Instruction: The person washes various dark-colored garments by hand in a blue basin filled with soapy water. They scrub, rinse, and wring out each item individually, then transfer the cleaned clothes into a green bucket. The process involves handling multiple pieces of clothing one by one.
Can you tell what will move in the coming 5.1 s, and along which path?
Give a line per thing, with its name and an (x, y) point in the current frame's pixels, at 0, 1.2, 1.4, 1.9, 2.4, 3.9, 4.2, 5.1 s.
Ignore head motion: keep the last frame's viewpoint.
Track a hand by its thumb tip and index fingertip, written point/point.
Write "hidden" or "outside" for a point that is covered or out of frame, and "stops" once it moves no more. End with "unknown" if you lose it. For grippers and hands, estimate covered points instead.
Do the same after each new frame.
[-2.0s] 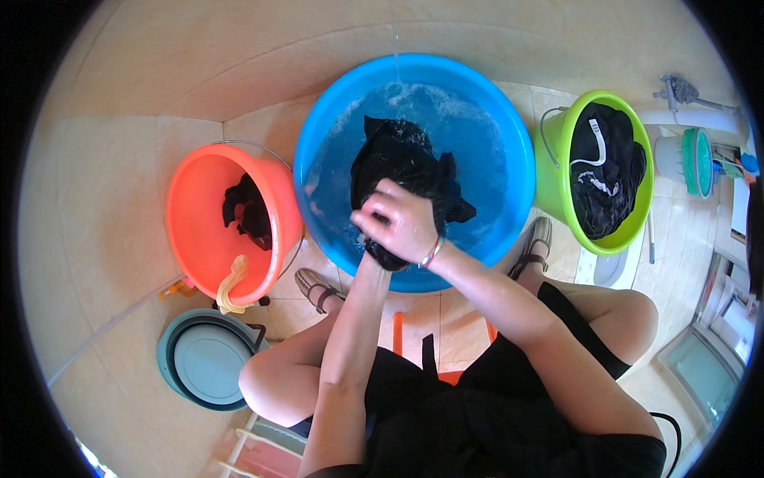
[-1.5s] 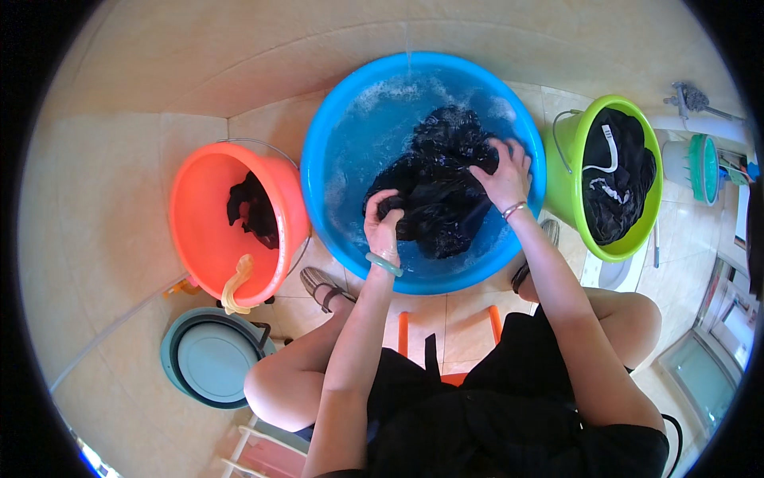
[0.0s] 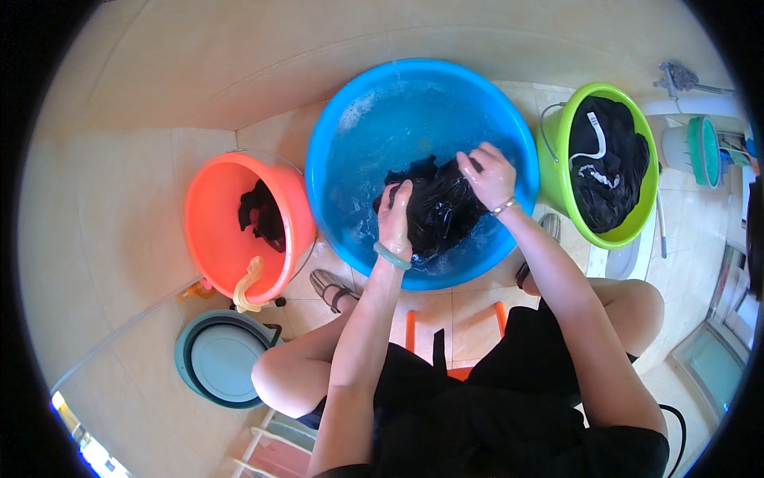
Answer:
large black garment: (436, 209) (417, 213) (411, 221) (395, 209) (416, 188) (475, 224) (481, 196) (473, 236)
left hand: (406, 186)/(409, 183) (364, 176)/(358, 164) (365, 189)/(360, 179) (316, 188)/(310, 156) (352, 194)/(356, 181) (462, 221)/(487, 210) (484, 198)/(499, 201) (451, 186)/(482, 185)
right hand: (462, 156)/(473, 164) (465, 193)/(468, 157) (456, 211)/(454, 164) (464, 165)/(465, 151) (465, 150)/(431, 119) (478, 180)/(450, 177) (463, 147)/(455, 139) (469, 223)/(461, 195)

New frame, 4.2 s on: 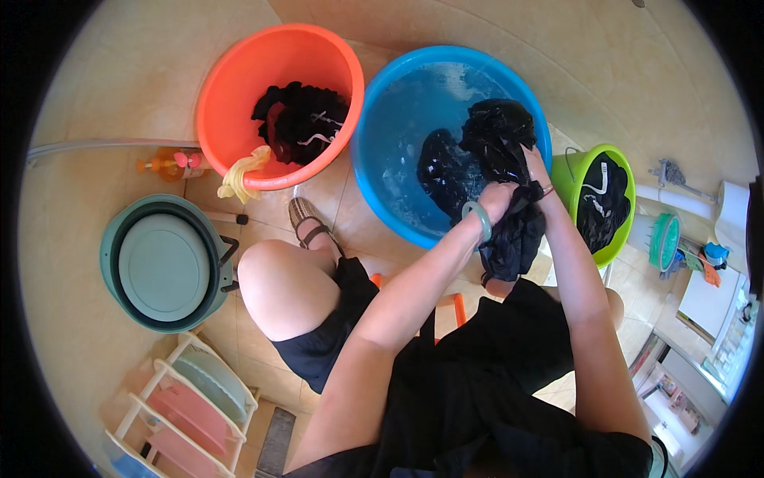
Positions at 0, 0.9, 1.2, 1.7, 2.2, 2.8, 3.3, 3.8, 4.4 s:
large black garment: (507, 185) (500, 210) (512, 198) (508, 201) (500, 201) (507, 198) (516, 201) (516, 185) (493, 183)
left hand: (516, 185)/(522, 194) (507, 160)/(516, 176) (503, 154)/(517, 159) (505, 170)/(513, 178) (487, 159)/(481, 158) (496, 147)/(517, 163) (502, 141)/(533, 158) (543, 188)/(525, 158) (520, 184)/(494, 160)
right hand: (508, 143)/(502, 134) (505, 197)/(505, 173) (558, 159)/(530, 152) (515, 127)/(510, 119) (489, 127)/(488, 125) (556, 108)/(522, 97) (536, 125)/(531, 118) (488, 117)/(495, 138) (483, 112)/(476, 128)

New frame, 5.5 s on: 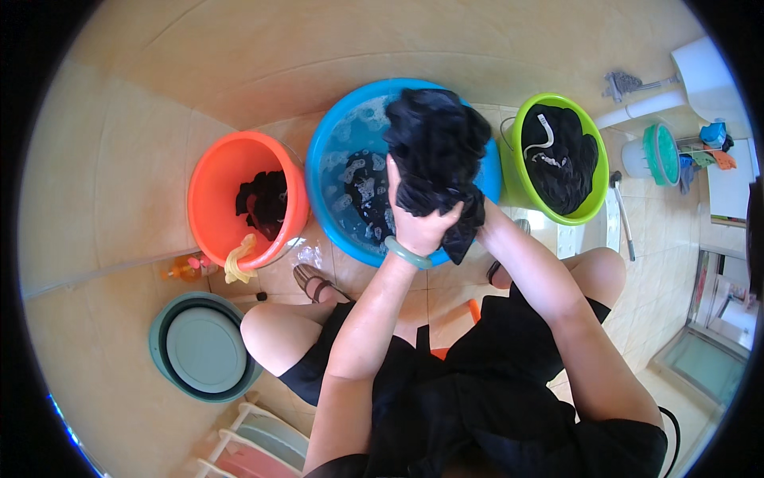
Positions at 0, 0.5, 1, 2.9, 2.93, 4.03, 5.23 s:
large black garment: (438, 161) (476, 134) (564, 167) (573, 169) stops
small black garment: (368, 191) (368, 191) (368, 191) (403, 177) (401, 179) (400, 184) (415, 187)
left hand: (462, 197)/(416, 144) (494, 136)/(478, 127) (563, 157)/(551, 134) (375, 186)/(389, 182) (375, 187)/(389, 181) (392, 174)/(410, 176) (401, 165)/(393, 155)
right hand: (429, 158)/(405, 152) (504, 129)/(496, 131) (572, 153)/(594, 140) (362, 194)/(372, 198) (368, 189)/(376, 193) (396, 218)/(409, 211) (422, 174)/(424, 163)

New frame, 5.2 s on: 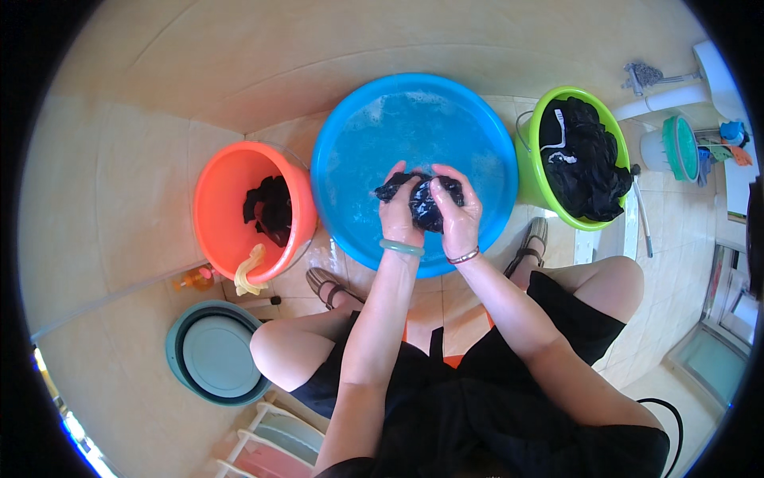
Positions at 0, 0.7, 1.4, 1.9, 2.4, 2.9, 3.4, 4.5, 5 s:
small black garment: (424, 200) (445, 214) (427, 185) (520, 145) (586, 142) (580, 157) (598, 144) stops
pale yellow cloth: (248, 271) (248, 271) (248, 271) (248, 271) (248, 271) (248, 271) (250, 261) (592, 174) (586, 181)
left hand: (410, 174)/(401, 162) (465, 193)/(453, 204) (392, 162)/(397, 163) (507, 137)/(485, 123) (589, 191)/(594, 163) (523, 162)/(519, 128) (257, 255)/(238, 234) (553, 203)/(552, 186) (353, 196)/(356, 189)
right hand: (432, 186)/(434, 173) (424, 171)/(417, 190) (451, 150)/(430, 160) (551, 129)/(552, 119) (606, 141)/(612, 144) (582, 115)/(592, 107) (254, 254)/(255, 241) (581, 175)/(598, 147) (491, 158)/(500, 133)

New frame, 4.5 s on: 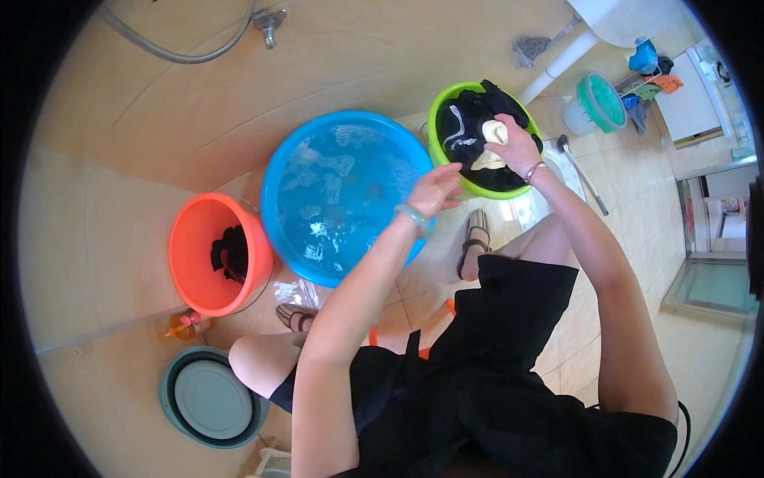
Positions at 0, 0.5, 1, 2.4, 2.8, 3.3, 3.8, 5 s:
orange bucket: (218, 255) (218, 255) (219, 251) (254, 217) (225, 231) (217, 239) (217, 258) (222, 249)
black shorts with white drawstring: (230, 252) (230, 252) (230, 252) (230, 252) (230, 252) (230, 252) (230, 252) (358, 224)
beige garment: hidden hidden hidden hidden (327, 191) (327, 191) (327, 191) (305, 166)
left hand: (458, 176)/(457, 166) (295, 222)/(299, 218) (220, 301)/(210, 304) (345, 186)/(314, 164) (296, 191)/(270, 186) (182, 288)/(175, 282) (204, 307)/(199, 306) (326, 185)/(317, 165)
right hand: (486, 150)/(495, 121) (396, 158)/(399, 136) (256, 239)/(261, 231) (322, 250)/(319, 255) (299, 252)/(298, 257) (271, 244)/(277, 235) (263, 258)/(267, 245) (364, 206)/(353, 166)

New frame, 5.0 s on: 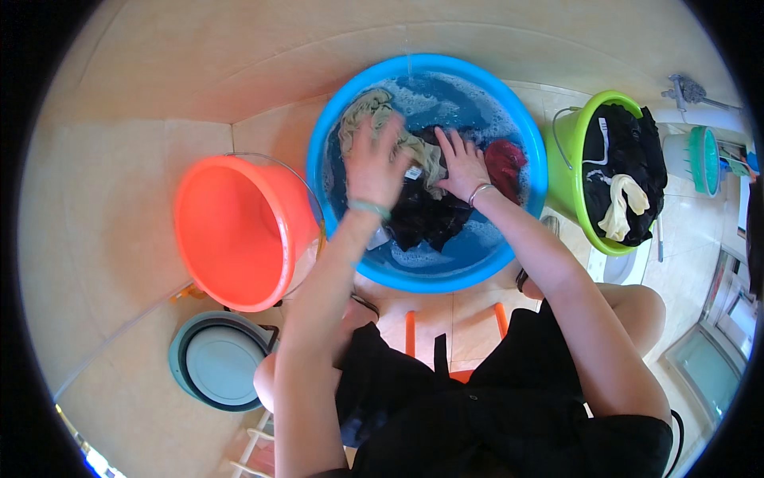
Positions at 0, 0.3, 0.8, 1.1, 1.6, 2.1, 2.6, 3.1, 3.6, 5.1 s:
black shorts with white drawstring: (430, 209) (432, 202) (412, 192) (420, 187) (422, 189) (438, 197) (427, 211) (437, 193) (442, 212) (414, 234)
beige garment: (382, 134) (365, 139) (373, 133) stops
left hand: (402, 156)/(394, 126) (414, 172)/(408, 152) (405, 198)/(393, 180) (366, 178)/(395, 165) (378, 199)/(410, 188) (409, 184)/(406, 177) (397, 182)/(392, 177) (396, 198)/(413, 191) (410, 181)/(410, 181) (338, 228)/(364, 187)
right hand: (439, 182)/(438, 129) (435, 166)/(448, 143) (440, 184)/(439, 150) (415, 190)/(422, 158) (367, 243)/(390, 239) (446, 161)/(454, 150) (434, 178)/(428, 162) (382, 268)/(395, 252) (450, 167)/(457, 169) (462, 203)/(445, 197)

